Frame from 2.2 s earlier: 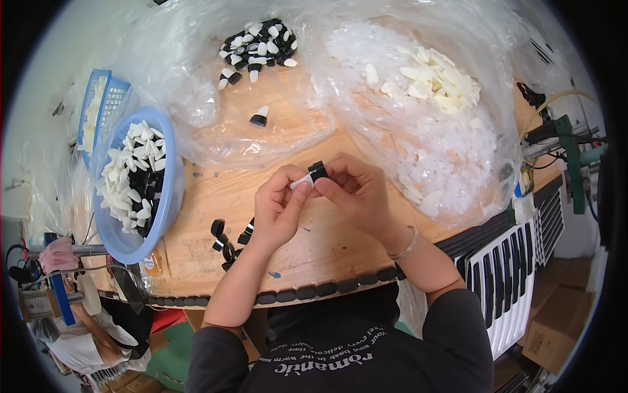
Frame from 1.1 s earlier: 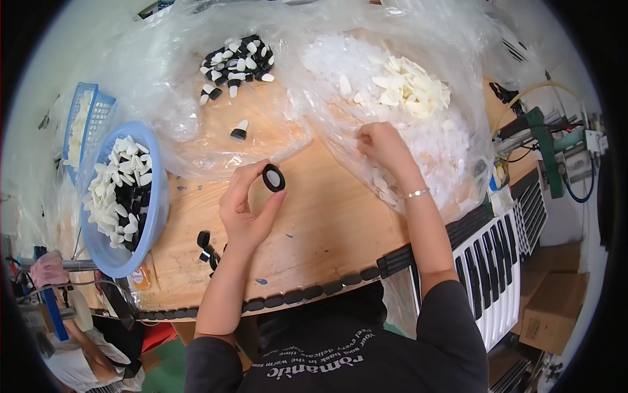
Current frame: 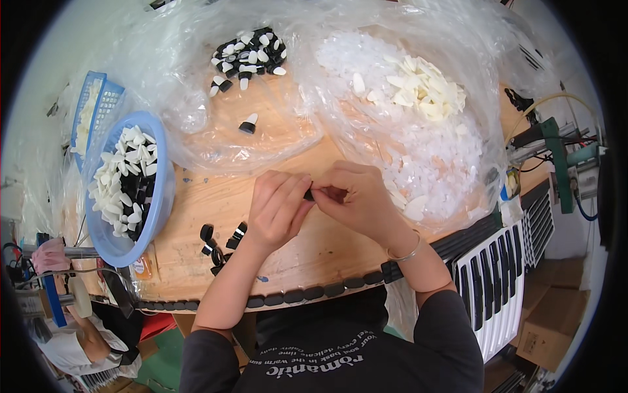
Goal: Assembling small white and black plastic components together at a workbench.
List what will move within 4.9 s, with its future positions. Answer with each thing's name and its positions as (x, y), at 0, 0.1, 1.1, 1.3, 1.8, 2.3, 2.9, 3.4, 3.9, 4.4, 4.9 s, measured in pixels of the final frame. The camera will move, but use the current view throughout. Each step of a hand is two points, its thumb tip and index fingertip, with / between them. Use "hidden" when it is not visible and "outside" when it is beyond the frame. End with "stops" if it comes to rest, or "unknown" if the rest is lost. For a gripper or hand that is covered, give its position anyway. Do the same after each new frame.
black cap with white tip: (309, 194) (306, 191) (305, 202) (307, 201) (275, 168) (285, 176) (293, 182) (295, 187) (303, 188) (300, 178) (310, 170)
translucent plastic insert: (315, 187) (313, 186) hidden hidden (272, 169) hidden hidden hidden hidden hidden hidden
translucent plastic insert: hidden hidden hidden hidden hidden (382, 105) (296, 180) (299, 184) hidden hidden hidden
left hand: (308, 199)/(306, 178) (308, 199)/(305, 178) (312, 206)/(307, 184) (312, 205)/(309, 183) (276, 180)/(263, 155) (285, 187)/(277, 161) (294, 191)/(286, 167) (298, 193)/(291, 170) (300, 197)/(297, 172) (295, 189)/(291, 161) (280, 174)/(282, 181)
right hand: (318, 193)/(318, 185) (315, 190)/(315, 178) (305, 200)/(297, 190) (306, 198)/(299, 191) (380, 78)/(379, 76) (393, 115)/(384, 110) (300, 180)/(298, 177) (297, 183)/(296, 179) (303, 179)/(302, 184) (301, 176)/(296, 168) (311, 172)/(305, 161)

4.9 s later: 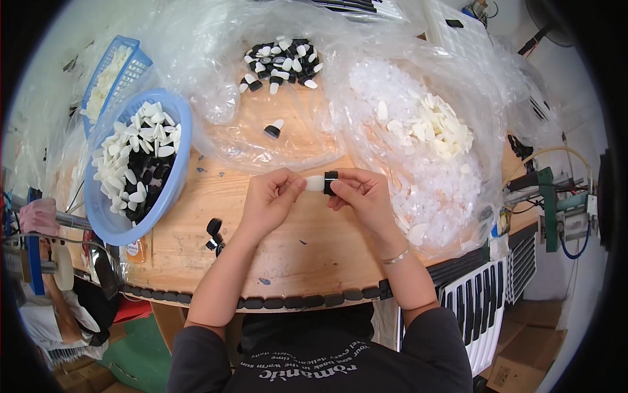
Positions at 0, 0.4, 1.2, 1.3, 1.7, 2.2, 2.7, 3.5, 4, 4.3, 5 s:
black cap with white tip: (330, 183) (325, 193) (328, 189) (330, 190) (338, 178) (320, 130) (289, 122) stops
black oval cap: (251, 230) (251, 230) (251, 230) (251, 230) (251, 230) (251, 230) (254, 225) (282, 193) (289, 191) (295, 193) (309, 186)
white plastic tip: hidden hidden hidden hidden hidden hidden hidden hidden (353, 141) (312, 196) (326, 189)
left hand: (302, 182)/(301, 189) (306, 190)/(303, 202) (299, 186)/(297, 193) (292, 181)/(291, 189) (271, 163)/(275, 167) (247, 160)/(248, 163) (259, 227)/(244, 219) (281, 199)/(278, 187) (290, 198)/(290, 185) (297, 200)/(296, 187) (302, 196)/(299, 175)
right hand: (334, 185)/(328, 174) (325, 197)/(318, 187) (327, 190)/(323, 185) (328, 190)/(323, 187) (341, 172)/(338, 168) (324, 134)/(333, 116) (356, 183)/(352, 172) (385, 111)/(392, 110) (352, 150)/(350, 142) (313, 201)/(310, 190) (312, 198)/(303, 188)

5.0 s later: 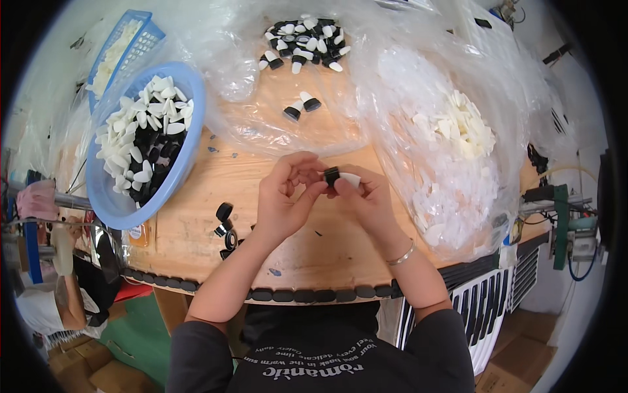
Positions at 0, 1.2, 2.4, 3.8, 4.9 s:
black oval cap: (332, 176) (333, 181) (333, 184) (338, 191) (338, 184)
white plastic tip: (348, 180) (342, 181) (316, 186) (318, 189) (316, 182)
left hand: (323, 186)/(321, 162) (320, 183)/(320, 179) (317, 189)/(319, 184) (316, 192)/(322, 185) (312, 190)/(318, 171)
right hand: (333, 188)/(324, 176) (336, 192)/(357, 159) (333, 199)/(338, 186) (333, 203)/(340, 188) (332, 198)/(340, 188)

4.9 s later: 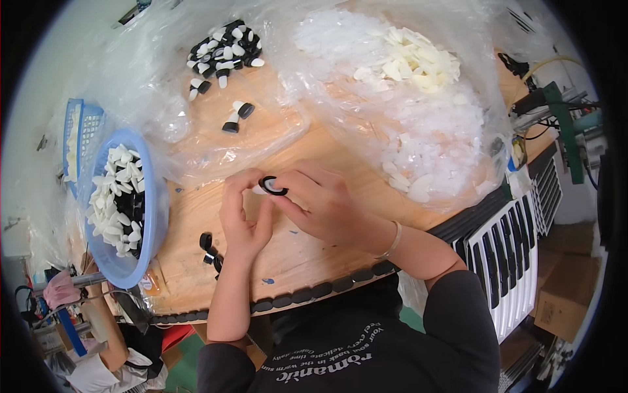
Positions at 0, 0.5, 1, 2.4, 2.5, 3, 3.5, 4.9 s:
black oval cap: (273, 186) (253, 187) (255, 179) (266, 194) (266, 191) (272, 194) (272, 195) (278, 198)
translucent plastic insert: hidden hidden hidden hidden (360, 110) (281, 190) (272, 194) hidden
left hand: (266, 195)/(260, 177) (264, 197)/(244, 172) (266, 193)/(249, 164) (274, 205)/(260, 178) (273, 202)/(258, 176) (274, 197)/(260, 177) (277, 202)/(261, 182) (282, 200)/(269, 182)
right hand: (280, 199)/(280, 188) (351, 101)/(351, 96) (400, 126)/(403, 119) (385, 109)/(381, 104) (374, 110)/(367, 107) (295, 190)/(292, 188) (278, 195)/(279, 179) (276, 197)/(271, 192)

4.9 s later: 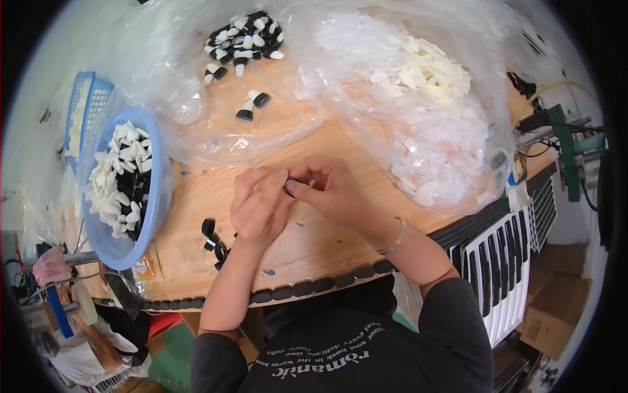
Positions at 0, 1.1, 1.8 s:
black oval cap: (290, 188) (261, 165) (279, 167)
translucent plastic insert: hidden (260, 165) (278, 167)
left hand: (294, 190)/(286, 170) (266, 175)/(249, 150) (281, 178)/(270, 154)
right hand: (289, 187)/(283, 181) (371, 90)/(369, 81) (369, 110)/(372, 105)

